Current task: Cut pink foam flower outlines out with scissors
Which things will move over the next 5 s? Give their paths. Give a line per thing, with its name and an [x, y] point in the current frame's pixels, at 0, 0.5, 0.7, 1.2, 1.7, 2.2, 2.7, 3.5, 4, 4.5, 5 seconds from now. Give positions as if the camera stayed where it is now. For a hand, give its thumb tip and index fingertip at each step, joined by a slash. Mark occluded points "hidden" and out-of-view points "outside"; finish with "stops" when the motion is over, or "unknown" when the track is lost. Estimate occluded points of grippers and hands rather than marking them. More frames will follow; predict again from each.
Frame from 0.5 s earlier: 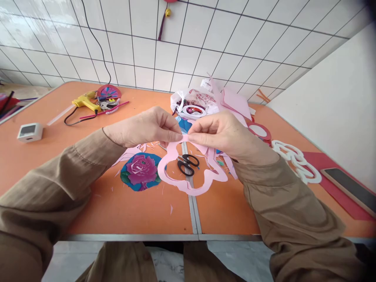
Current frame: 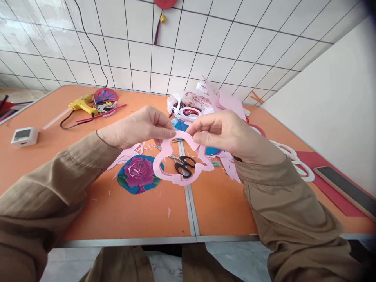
pink foam flower outline: [182, 159] [187, 156] [187, 156] [187, 157] [190, 158] [202, 157] [202, 155] [196, 150] [188, 134] [185, 103] [206, 105]
left hand: [176, 136]/[172, 143] [177, 135]/[171, 142] [177, 135]/[171, 141] [179, 137]/[172, 142] [182, 140]/[174, 144] [182, 148]/[179, 147] [192, 134]/[181, 140] [186, 125]/[181, 132] [177, 120]/[179, 126] [169, 125]/[178, 129] [175, 141]/[175, 152]
right hand: [183, 143]/[187, 142] [182, 141]/[188, 141] [184, 140]/[188, 140] [185, 139]/[188, 142] [188, 140]/[188, 141] [191, 134]/[185, 130] [190, 132]/[186, 129] [183, 125]/[181, 123] [183, 123]/[180, 123] [178, 122]/[169, 139] [187, 110]/[184, 136]

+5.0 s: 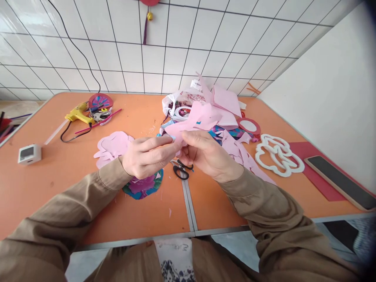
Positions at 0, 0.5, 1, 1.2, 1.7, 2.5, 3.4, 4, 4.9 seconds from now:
pink foam flower outline: [197, 119] [204, 119] [203, 120] [203, 121] [201, 122] [158, 111] [147, 137] [151, 139] [152, 142]
black-handled scissors: [177, 166] [177, 166] [177, 166] [177, 166] [177, 166] [173, 164] [189, 177] [181, 182] [182, 184]
left hand: [171, 152]/[172, 162] [171, 151]/[173, 150] [191, 147]/[178, 157] [191, 147]/[179, 156] [190, 145]/[179, 157] [156, 126]/[157, 129] [150, 149]/[151, 156] [155, 152]/[155, 163] [156, 154]/[157, 166]
right hand: [178, 130]/[177, 151] [176, 133]/[180, 151] [177, 134]/[178, 147] [176, 133]/[179, 147] [176, 135]/[184, 150] [181, 165]/[178, 163] [194, 202]/[183, 185] [183, 194]/[174, 182] [183, 196]/[174, 187]

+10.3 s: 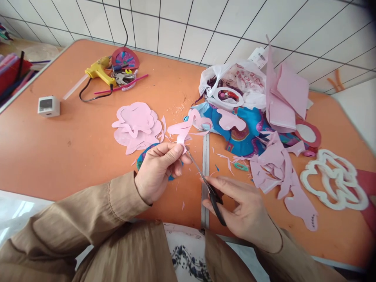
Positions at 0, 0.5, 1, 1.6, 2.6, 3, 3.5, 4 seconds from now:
black-handled scissors: [207, 183] [206, 181] [206, 180] [211, 176] [208, 179] stops
right hand: [204, 194]/[200, 184] [204, 191]/[199, 180] [206, 189]/[198, 179] [206, 188]/[202, 176] [208, 191]/[200, 179] stops

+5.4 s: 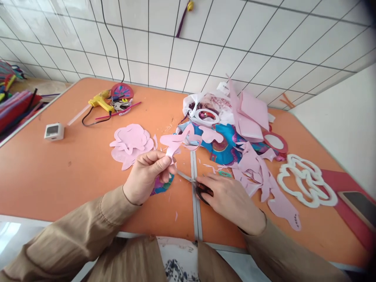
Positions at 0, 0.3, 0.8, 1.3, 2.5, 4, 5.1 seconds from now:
pink foam flower outline: [179, 141] [186, 146] [189, 148] [192, 155] [211, 139] [188, 160] [194, 145]
black-handled scissors: [195, 183] [194, 182] [192, 193] [195, 194] stops
left hand: [176, 157]/[171, 168] [177, 164]/[173, 173] [179, 167]/[169, 176] [181, 169]/[170, 175] unknown
right hand: [204, 189]/[199, 187] [203, 190]/[195, 182] [204, 191]/[191, 181] [202, 147]/[199, 140] [219, 130]/[223, 131] [189, 150]/[185, 143] [200, 131]/[206, 130]

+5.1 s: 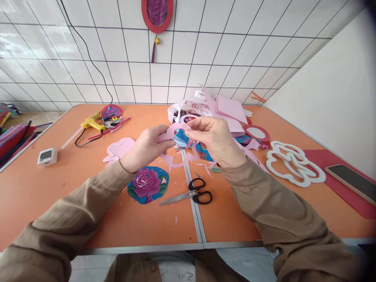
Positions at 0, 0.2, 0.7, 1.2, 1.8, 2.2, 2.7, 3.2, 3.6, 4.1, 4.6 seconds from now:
pink foam flower outline: [177, 145] [175, 146] [170, 147] [173, 152] [172, 149] [172, 150] [173, 148] [174, 148] [179, 142] [171, 142] [177, 149]
left hand: [179, 140]/[173, 141] [177, 139]/[172, 143] [176, 131]/[166, 144] [182, 145]/[172, 146] [178, 134]/[162, 147] [176, 133]/[157, 147] [171, 126]/[169, 138] [172, 140]/[174, 135] [171, 130]/[171, 136] [168, 131]/[171, 134] [174, 126]/[173, 146]
right hand: [179, 131]/[185, 131] [177, 132]/[184, 132] [178, 132]/[181, 134] [178, 130]/[181, 136] [182, 128]/[183, 138] [183, 129]/[183, 139] [185, 127]/[184, 136] [184, 128]/[185, 138] [187, 122]/[189, 131] [186, 121]/[186, 128] [176, 136]/[180, 142]

